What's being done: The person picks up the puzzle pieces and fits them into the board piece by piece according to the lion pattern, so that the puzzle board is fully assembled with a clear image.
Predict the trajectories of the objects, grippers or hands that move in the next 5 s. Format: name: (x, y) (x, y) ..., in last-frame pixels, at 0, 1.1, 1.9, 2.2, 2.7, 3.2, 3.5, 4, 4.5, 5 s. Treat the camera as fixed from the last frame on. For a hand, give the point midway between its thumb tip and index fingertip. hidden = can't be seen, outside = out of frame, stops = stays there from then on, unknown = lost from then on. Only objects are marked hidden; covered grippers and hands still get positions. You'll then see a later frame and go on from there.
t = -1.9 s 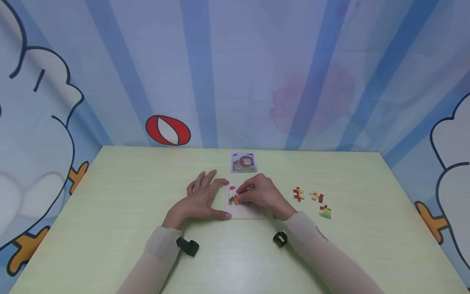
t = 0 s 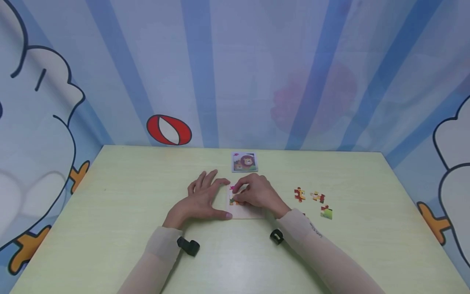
red and yellow lion mane puzzle piece: (300, 194) (300, 194) (300, 194) (300, 194) (300, 194) (300, 193) (300, 193) (300, 190) (289, 185) (274, 183)
right hand: (233, 192) (247, 180) (277, 175) (287, 177) (294, 186) (293, 190) (292, 190) (295, 184) (285, 178) (271, 177)

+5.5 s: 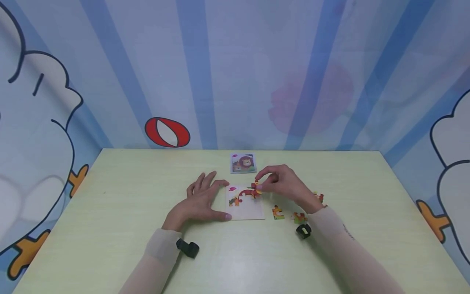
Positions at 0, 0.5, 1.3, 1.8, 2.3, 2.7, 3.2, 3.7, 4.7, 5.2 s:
red and yellow lion mane puzzle piece: (256, 188) (249, 194) (244, 199) stops
right hand: (254, 181) (246, 187) (241, 192) (241, 192) (242, 193) (242, 192) (245, 178) (261, 172) (298, 174) (307, 186)

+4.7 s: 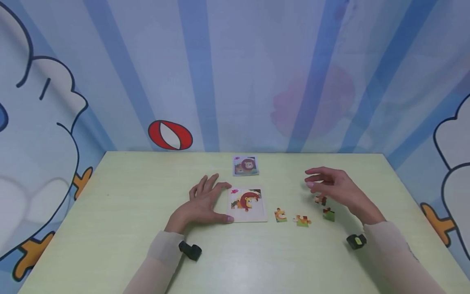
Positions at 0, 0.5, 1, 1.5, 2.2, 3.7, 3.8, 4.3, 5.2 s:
lion face edge puzzle piece: (320, 200) (320, 200) (320, 196) (318, 194) (311, 190) (269, 198) (265, 199) (258, 201) (256, 201)
right hand: (300, 177) (309, 188) (309, 195) (308, 192) (305, 184) (268, 193) (266, 194) (259, 195) (256, 197)

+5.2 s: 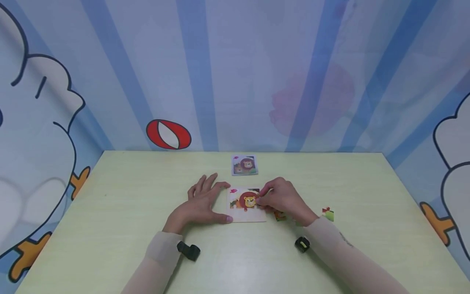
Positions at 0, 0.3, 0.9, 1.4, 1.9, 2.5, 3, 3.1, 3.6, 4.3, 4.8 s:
orange lion cub corner puzzle piece: (280, 216) (280, 216) (280, 216) (280, 216) (280, 216) (280, 216) (280, 213) (280, 212) (282, 209) (277, 196) (261, 187)
right hand: (255, 197) (255, 196) (255, 197) (259, 192) (271, 193) (274, 203) (274, 207) (274, 207) (276, 203) (274, 187) (260, 180)

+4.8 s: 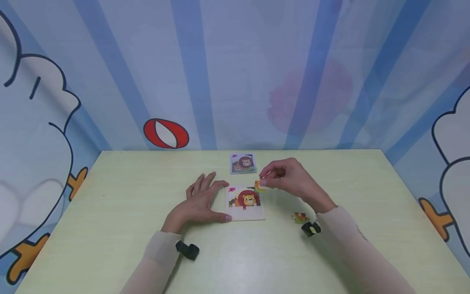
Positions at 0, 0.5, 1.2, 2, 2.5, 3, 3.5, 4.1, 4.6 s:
orange lion cub corner puzzle piece: (260, 185) (243, 189) (235, 203) (234, 209) stops
right hand: (258, 178) (242, 179) (235, 192) (233, 201) (233, 201) (233, 200) (239, 190) (260, 188) (279, 193)

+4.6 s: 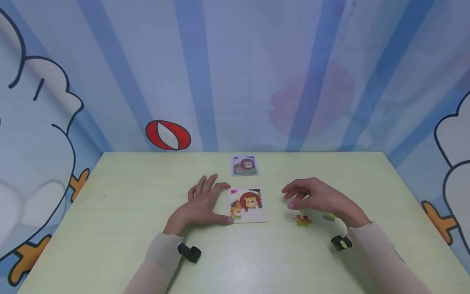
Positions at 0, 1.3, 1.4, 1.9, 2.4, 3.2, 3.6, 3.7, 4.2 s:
green, orange and red puzzle piece: (303, 220) (302, 220) (302, 220) (302, 219) (285, 202) (258, 209) (252, 211) (251, 212) (246, 213)
right hand: (281, 195) (298, 216) (298, 217) (298, 212) (283, 197) (258, 201) (251, 203) (250, 203) (247, 206)

